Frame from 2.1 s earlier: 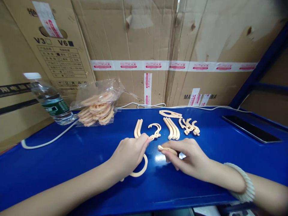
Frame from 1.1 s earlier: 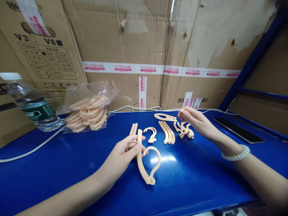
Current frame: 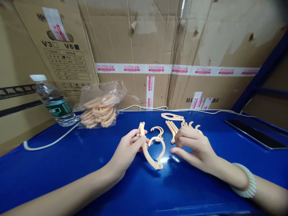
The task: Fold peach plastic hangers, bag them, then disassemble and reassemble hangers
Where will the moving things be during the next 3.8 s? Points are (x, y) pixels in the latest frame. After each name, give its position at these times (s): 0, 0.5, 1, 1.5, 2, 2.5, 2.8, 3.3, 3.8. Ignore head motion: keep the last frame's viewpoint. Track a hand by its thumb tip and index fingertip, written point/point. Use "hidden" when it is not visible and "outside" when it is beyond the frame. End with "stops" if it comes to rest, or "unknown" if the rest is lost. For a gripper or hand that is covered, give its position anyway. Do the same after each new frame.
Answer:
curved peach hanger arm: (146, 151) (150, 151) (155, 147) (135, 147) (136, 139) (121, 131) (130, 125) (137, 132) (139, 128)
peach hanger hook: (163, 147) (169, 155) (175, 151) (177, 154) (174, 154) (172, 149) (169, 132) (158, 133) (161, 125)
left hand: (150, 134)/(149, 133) (149, 135)/(145, 126) (160, 166)/(166, 160) (157, 170)/(156, 175) (151, 168)/(151, 175) (149, 150)/(149, 158) (137, 135)/(142, 138) (136, 143)/(139, 147) (144, 145)/(149, 140)
right hand: (171, 151)/(175, 152) (165, 167)/(162, 161) (167, 167)/(166, 163) (166, 179)/(169, 173) (159, 183)/(160, 175) (160, 163)/(164, 160) (161, 141)/(160, 139) (159, 142)/(152, 138) (172, 142)/(168, 134)

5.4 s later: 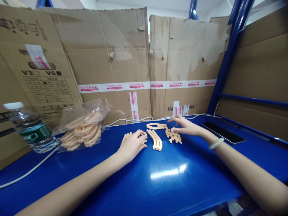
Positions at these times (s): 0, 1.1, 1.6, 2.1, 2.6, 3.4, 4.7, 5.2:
folding peach plastic hanger: (156, 126) (154, 121) (144, 163) (136, 156) (131, 161) (128, 182) (131, 173) (134, 175)
peach hanger extension piece: hidden hidden hidden hidden (151, 130) (152, 146) (168, 125) (165, 133)
left hand: (144, 143)/(147, 141) (134, 163)/(139, 154) (141, 162)/(143, 158) (131, 149)/(132, 152) (133, 149)/(131, 156) (142, 162)/(142, 173) (138, 151)/(141, 152) (138, 154)/(141, 151)
right hand: (171, 131)/(168, 124) (159, 119)/(159, 117) (144, 148)/(144, 141) (148, 145)/(153, 146) (149, 141)/(152, 136) (144, 159)/(143, 162) (172, 130)/(167, 124) (169, 133)/(166, 128)

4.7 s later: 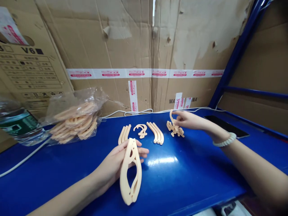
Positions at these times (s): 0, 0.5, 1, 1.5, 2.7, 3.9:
folding peach plastic hanger: (131, 170) (135, 173) (135, 171) (137, 168) (131, 168) (129, 151)
peach hanger extension piece: (172, 118) (168, 126) (166, 127) (162, 124) (162, 124) hidden
curved peach hanger arm: hidden hidden hidden hidden (138, 156) (160, 132)
left hand: (140, 146)/(142, 147) (139, 150)/(142, 145) (140, 150)/(142, 145) (137, 148)/(141, 141) (133, 145)/(139, 137) (132, 141)/(132, 150)
right hand: (175, 123)/(170, 117) (171, 126)/(168, 122) (177, 138)/(165, 134) (181, 131)/(169, 124) (145, 180)/(144, 183) (165, 136)/(162, 141)

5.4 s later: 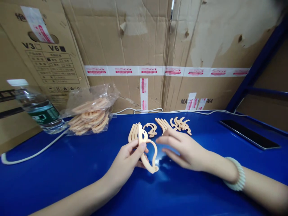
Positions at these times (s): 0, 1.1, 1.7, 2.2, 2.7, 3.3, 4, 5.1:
folding peach plastic hanger: (145, 152) (140, 153) (141, 160) (140, 165) (134, 167) (134, 163) (142, 158) (140, 153)
peach hanger extension piece: hidden (172, 157) (173, 165) (172, 168) (170, 144) (179, 123) stops
peach hanger hook: (155, 149) (144, 172) (142, 175) (142, 185) (139, 186) (147, 163) (155, 147) (167, 147)
left hand: (150, 142)/(149, 150) (147, 149)/(152, 140) (149, 155)/(154, 146) (150, 160)/(148, 161) (149, 149)/(146, 161) (143, 139)/(145, 139) (146, 139)/(142, 137) (153, 164)/(153, 166)
right hand: (165, 149)/(156, 142) (160, 145)/(160, 151) (158, 151)/(159, 161) (156, 162)/(170, 171) (166, 142)/(171, 153) (182, 124)/(176, 127) (159, 176)/(150, 162) (158, 172)/(157, 163)

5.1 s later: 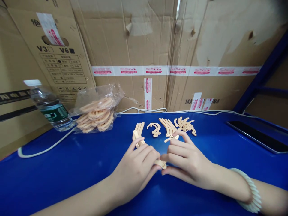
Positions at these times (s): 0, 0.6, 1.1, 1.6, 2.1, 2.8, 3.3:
folding peach plastic hanger: (145, 151) (134, 143) (130, 130) (133, 132) (133, 133) (131, 126) (131, 126)
peach hanger hook: (172, 147) (172, 149) (171, 140) (172, 138) (171, 137) (156, 130) (156, 124)
left hand: (158, 163)/(158, 165) (153, 162)/(155, 170) (134, 140)/(138, 142) (132, 147)/(138, 144) (134, 145)/(137, 146) (146, 170)/(147, 142) (143, 165)/(146, 139)
right hand: (163, 171)/(161, 162) (161, 171)/(162, 168) (164, 147)/(163, 148) (165, 145)/(164, 143) (164, 144)/(163, 142) (153, 136)/(149, 134) (182, 132)/(175, 124)

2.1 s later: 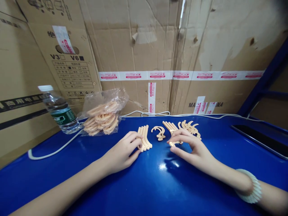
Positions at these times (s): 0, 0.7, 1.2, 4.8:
folding peach plastic hanger: (138, 136) (136, 128) stops
peach hanger hook: (177, 141) (161, 133) (160, 126) (160, 126)
left hand: (140, 148)/(143, 150) (153, 174)/(153, 145) (150, 169)/(151, 142) (146, 143)/(150, 131)
right hand: (171, 148)/(169, 146) (158, 139)/(154, 138) (187, 136)/(180, 128) unknown

